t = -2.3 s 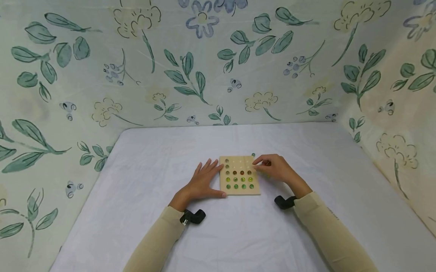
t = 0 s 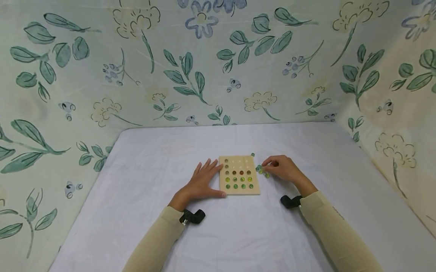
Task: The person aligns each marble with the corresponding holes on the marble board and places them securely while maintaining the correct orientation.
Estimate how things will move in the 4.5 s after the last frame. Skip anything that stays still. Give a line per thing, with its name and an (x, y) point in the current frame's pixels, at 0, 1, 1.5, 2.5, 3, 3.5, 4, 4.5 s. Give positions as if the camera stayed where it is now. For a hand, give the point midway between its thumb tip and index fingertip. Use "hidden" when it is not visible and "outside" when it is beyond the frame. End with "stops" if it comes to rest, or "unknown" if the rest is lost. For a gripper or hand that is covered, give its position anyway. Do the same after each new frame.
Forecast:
bright green marble: (263, 168) (247, 160) (239, 160) (233, 165) stops
right hand: (267, 168) (250, 160) (242, 161) (237, 165) (236, 166) (238, 164) (249, 160) (257, 162)

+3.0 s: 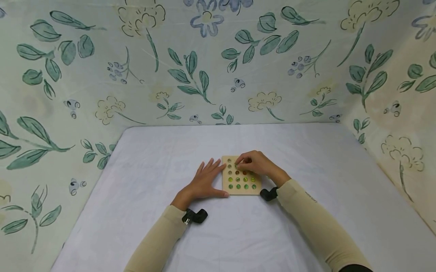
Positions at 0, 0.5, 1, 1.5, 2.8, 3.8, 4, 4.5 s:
green glass marble: hidden hidden hidden hidden (262, 166) (261, 164) (258, 162) (249, 161)
right hand: (240, 167) (242, 164) (252, 160) (261, 162) (267, 167) (265, 165) (263, 164) (253, 163)

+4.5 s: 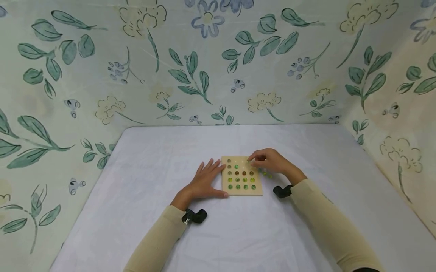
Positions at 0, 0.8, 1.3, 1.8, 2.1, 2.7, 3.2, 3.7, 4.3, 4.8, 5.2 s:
right hand: (253, 163) (246, 166) (246, 166) (246, 166) (250, 166) (259, 167) (263, 168) stops

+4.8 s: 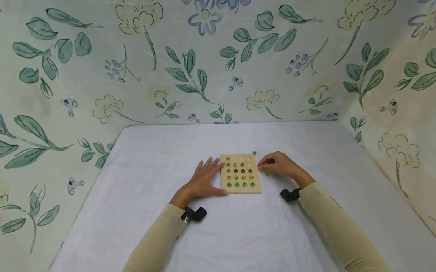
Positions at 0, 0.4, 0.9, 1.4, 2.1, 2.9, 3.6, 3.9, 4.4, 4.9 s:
dark green marble: (259, 167) (259, 165) (255, 162) (249, 163) stops
right hand: (263, 168) (263, 166) (258, 163) (253, 164) (252, 164) (254, 164) (262, 168) (265, 169) stops

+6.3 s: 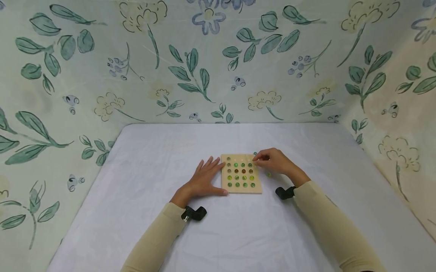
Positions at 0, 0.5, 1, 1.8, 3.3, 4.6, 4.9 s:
yellow-green marble: (254, 161) (242, 158) (236, 157) stops
right hand: (258, 162) (245, 158) (240, 157) (239, 157) (248, 160) (269, 170) (270, 172)

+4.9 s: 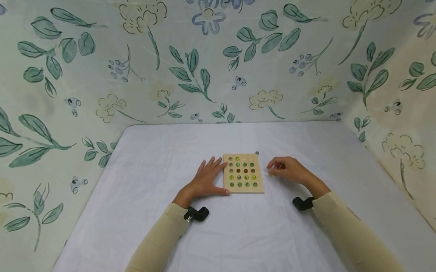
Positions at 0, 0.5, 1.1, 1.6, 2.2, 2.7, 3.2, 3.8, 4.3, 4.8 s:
lime green marble: (270, 174) (270, 173) (270, 173) (270, 174) (267, 171) (257, 161) (246, 156) stops
right hand: (272, 171) (273, 174) (274, 175) (274, 175) (271, 173) (261, 163) (250, 156) (249, 155) stops

